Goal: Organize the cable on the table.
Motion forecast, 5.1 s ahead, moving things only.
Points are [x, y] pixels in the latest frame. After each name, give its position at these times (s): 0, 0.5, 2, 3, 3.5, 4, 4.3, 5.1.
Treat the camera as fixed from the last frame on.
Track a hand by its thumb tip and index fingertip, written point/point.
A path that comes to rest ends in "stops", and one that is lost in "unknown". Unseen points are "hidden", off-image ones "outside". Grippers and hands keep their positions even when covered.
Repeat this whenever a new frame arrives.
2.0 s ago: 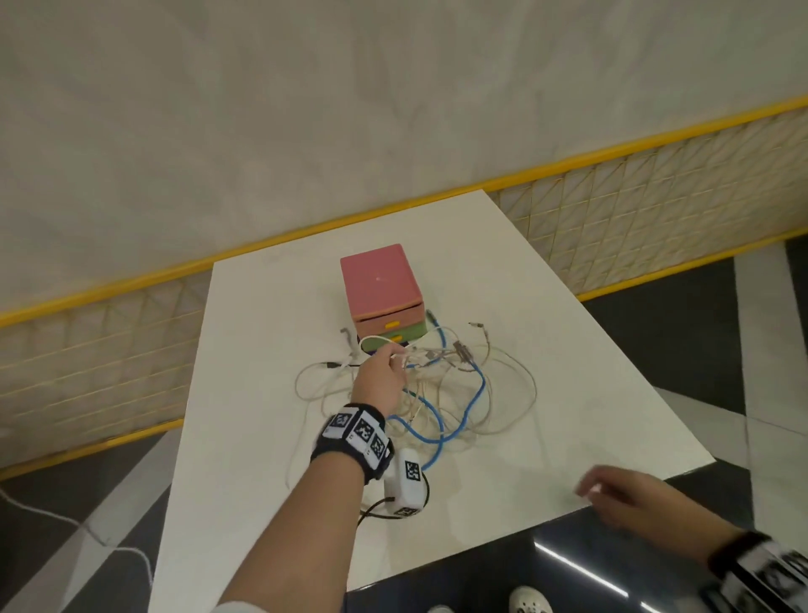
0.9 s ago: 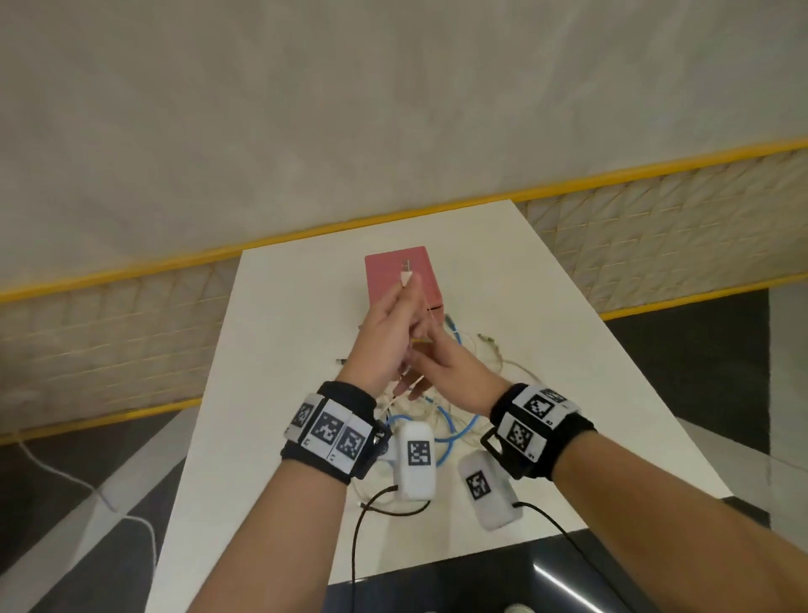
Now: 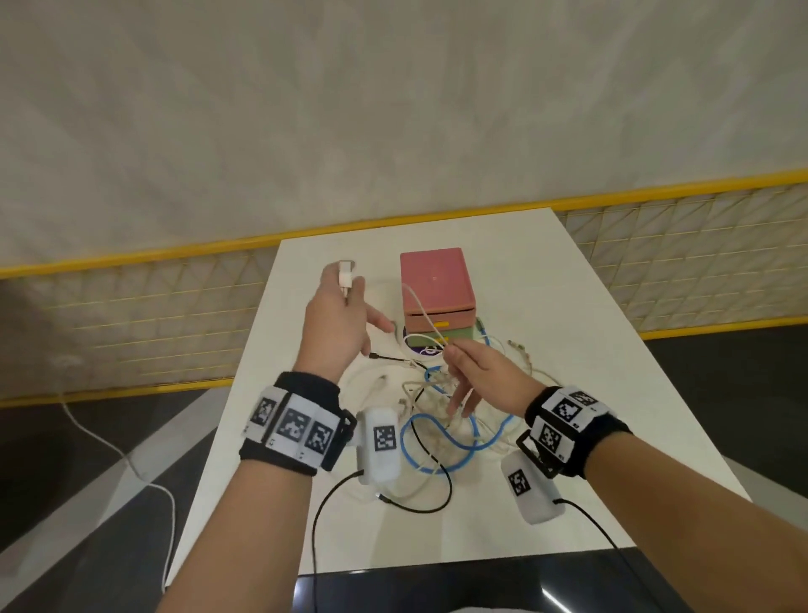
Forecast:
thin white USB cable: [423, 313] [392, 292] [459, 267] [416, 345] [385, 382] [402, 364] [390, 322] [372, 434]
left hand: [355, 274]/[360, 262] [334, 220]/[353, 244] [437, 322]/[437, 315] [387, 307]/[399, 300] [392, 230]/[439, 261] [386, 336]/[381, 370] [314, 297]/[329, 331] [340, 343]/[337, 349]
right hand: [444, 348]/[452, 371] [426, 347]/[431, 368] [444, 334]/[424, 333] [451, 373]/[439, 370] [371, 426]/[366, 430] [421, 397]/[433, 418] [420, 353]/[415, 367] [392, 467]/[391, 491]

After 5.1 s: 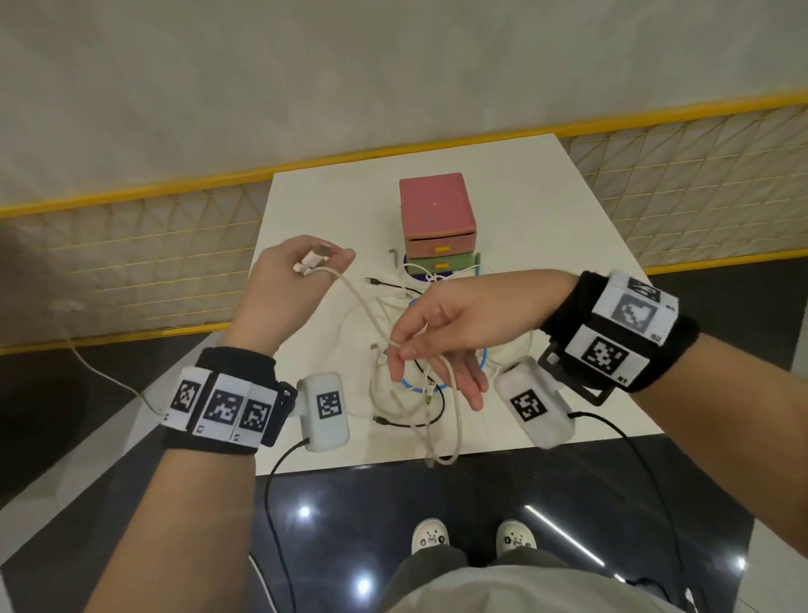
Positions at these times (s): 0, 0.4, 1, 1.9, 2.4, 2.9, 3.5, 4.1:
thin white USB cable: [381, 329] [396, 254] [363, 429] [361, 417] [416, 486] [402, 430] [366, 404] [367, 416]
black cable: [433, 383] [433, 383] [433, 383] [406, 343] [426, 314] [441, 300] [409, 268] [414, 232]
left hand: [347, 248]/[343, 255] [387, 294]/[387, 253] [406, 369]/[387, 297] [357, 277]/[383, 310] [403, 253]/[422, 268] [404, 196]/[405, 219] [349, 172]/[347, 197] [384, 210]/[384, 231]
right hand: [403, 349]/[401, 373] [413, 281]/[414, 303] [476, 425]/[483, 408] [411, 400]/[405, 402] [419, 295]/[414, 306] [430, 265]/[427, 277] [447, 287]/[438, 302] [446, 308]/[446, 322]

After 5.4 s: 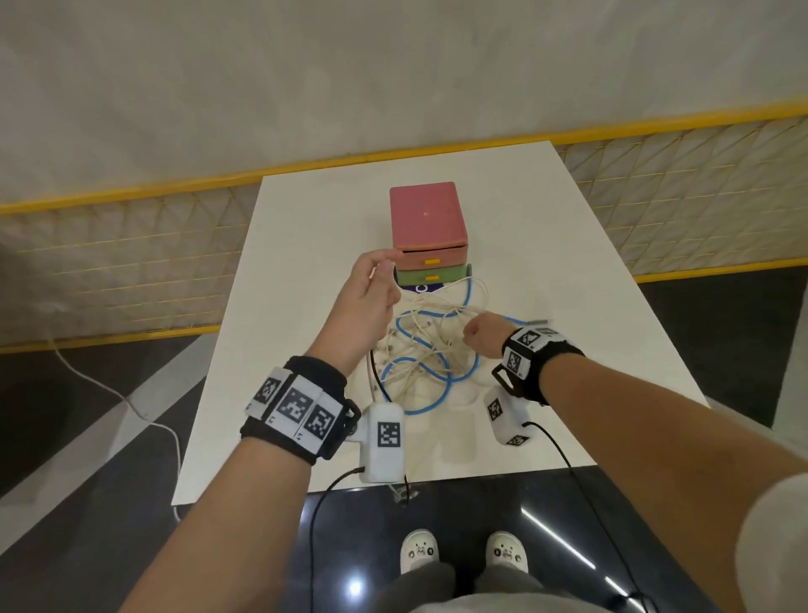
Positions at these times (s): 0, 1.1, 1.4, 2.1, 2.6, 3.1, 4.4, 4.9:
thin white USB cable: [370, 382] [391, 443] [395, 442] [398, 432] [368, 437] stops
black cable: [380, 383] [399, 343] [396, 340] [415, 402] [372, 422] [376, 417] [369, 425] [369, 424]
blue network cable: [432, 364] [430, 336] [421, 338] [435, 347] [436, 337] [435, 331] [426, 246] [415, 202]
left hand: [384, 261]/[403, 257] [446, 281]/[442, 294] [428, 222]/[426, 207] [377, 158]/[384, 167] [362, 196]/[350, 219] [374, 181]/[359, 202] [421, 223]/[417, 212] [405, 195]/[400, 174]
right hand: [469, 335]/[470, 340] [451, 347]/[420, 329] [430, 326]/[429, 304] [442, 303]/[442, 322] [436, 274]/[439, 295] [423, 291]/[424, 312] [433, 254]/[428, 270] [430, 224]/[427, 233]

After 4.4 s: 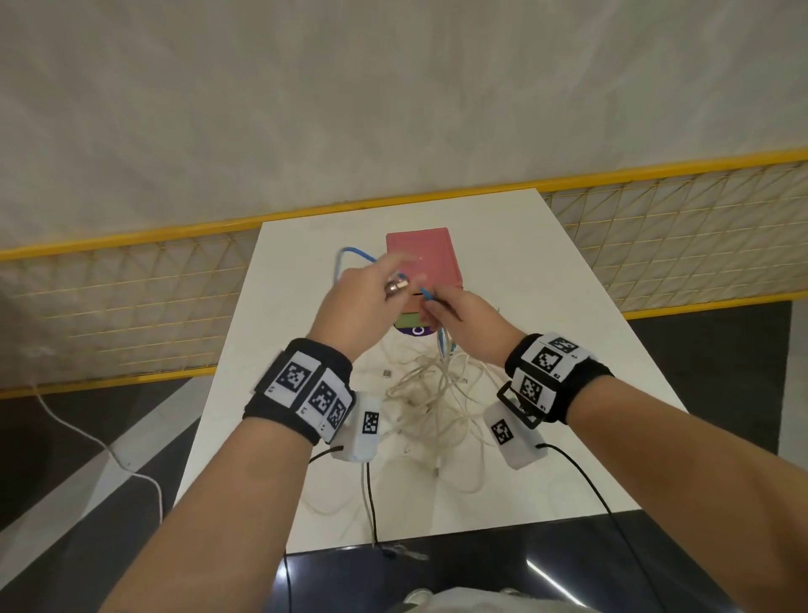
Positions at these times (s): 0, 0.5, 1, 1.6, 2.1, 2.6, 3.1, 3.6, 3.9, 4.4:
thin white USB cable: [364, 485] [364, 489] [369, 489] [365, 497] [376, 535] [411, 488] [349, 549] [366, 556] [323, 427] [351, 458]
black cable: [369, 478] [369, 476] [374, 476] [369, 481] [364, 408] [422, 439] [334, 429] [367, 466] [359, 457] [357, 457]
blue network cable: [425, 296] [414, 255] [439, 268] [401, 307] [466, 372] [399, 424] [397, 479] [390, 519] [383, 493] [356, 471]
left hand: [419, 272]/[415, 261] [403, 246]/[398, 227] [407, 246]/[403, 251] [373, 212]/[361, 238] [462, 376]/[480, 363] [379, 253]/[396, 252] [405, 313]/[409, 317] [372, 296]/[387, 307] [353, 283]/[373, 300] [341, 292]/[351, 318]
right hand: [430, 300]/[426, 315] [427, 272]/[424, 280] [434, 291]/[426, 295] [426, 300]/[416, 303] [456, 347]/[418, 331] [404, 433]/[415, 447] [418, 418]/[396, 415] [408, 462]/[372, 481] [414, 487]/[362, 461] [401, 442]/[382, 448]

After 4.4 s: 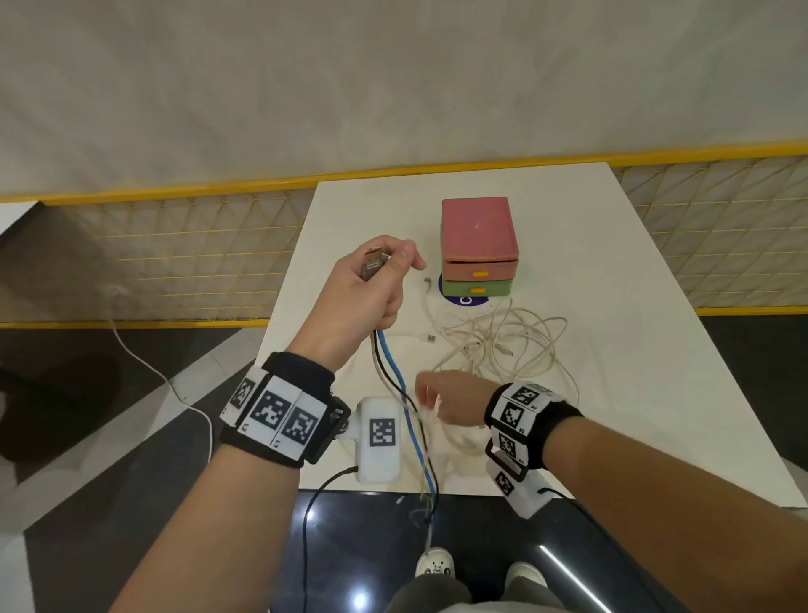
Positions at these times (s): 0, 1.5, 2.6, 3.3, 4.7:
thin white USB cable: [404, 404] [410, 456] [396, 426] [402, 439] [416, 432]
black cable: [410, 404] [406, 340] [417, 438] [410, 428] [422, 421]
blue network cable: [408, 417] [414, 342] [413, 412] [418, 426] [428, 422]
thick off-white cable: [461, 442] [453, 313] [492, 233] [473, 219] [473, 236]
tangle of white cables: [502, 344] [502, 344] [506, 335] [509, 327] [487, 341]
left hand: [407, 244]/[416, 271] [416, 191]/[407, 222] [434, 192]/[416, 208] [449, 204]/[445, 174] [457, 213]/[448, 228]
right hand: [443, 403]/[424, 407] [471, 328]/[473, 349] [526, 259]/[525, 280] [489, 250]/[483, 267] [480, 261]/[481, 276]

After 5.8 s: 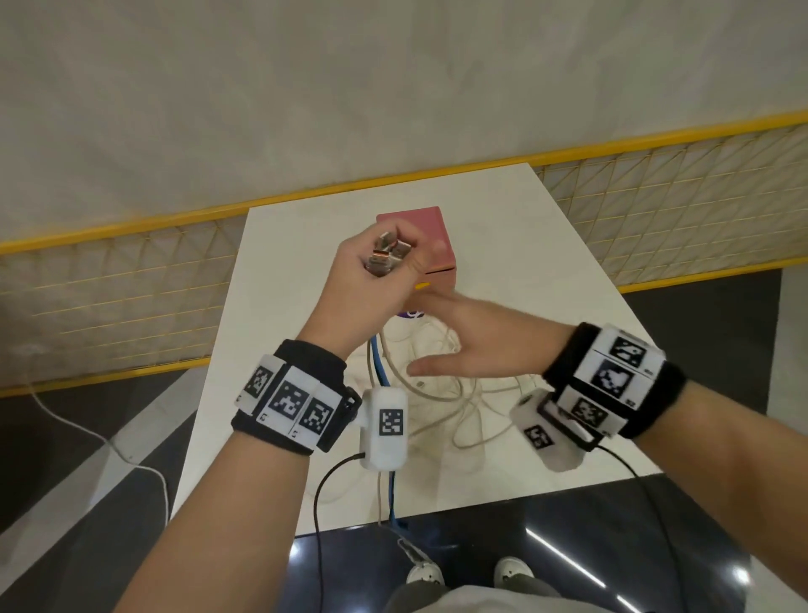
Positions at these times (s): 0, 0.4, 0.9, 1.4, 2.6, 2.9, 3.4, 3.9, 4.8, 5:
thin white USB cable: [380, 490] [374, 505] [368, 516] [355, 504] hidden hidden hidden hidden hidden hidden
black cable: [390, 487] [389, 488] [374, 507] [366, 506] hidden hidden hidden hidden [370, 480] [376, 480]
blue network cable: [383, 379] [387, 467] [376, 502] [360, 491] [378, 493] [371, 494] [376, 516] [381, 489] [380, 486] [386, 494]
thick off-white cable: [410, 386] [415, 422] [428, 265] [385, 267] [453, 432] [437, 419] [426, 500] [426, 506] [452, 518] [442, 564]
left hand: [432, 240]/[424, 257] [378, 222]/[369, 245] [411, 264]/[398, 298] [316, 201]/[326, 241] [427, 344]/[410, 366] [408, 347]/[393, 360] [417, 380]/[410, 382] [402, 335]/[404, 345] [398, 327]/[399, 337] [405, 340]/[405, 350]
right hand: [409, 366]/[395, 318] [430, 433]/[422, 447] [438, 289]/[443, 292] [410, 372]/[415, 403] [446, 455]/[437, 414] [422, 396]/[416, 414] [461, 505]/[404, 454] [396, 526]/[376, 494] [448, 566]/[446, 560] [430, 540]/[390, 446]

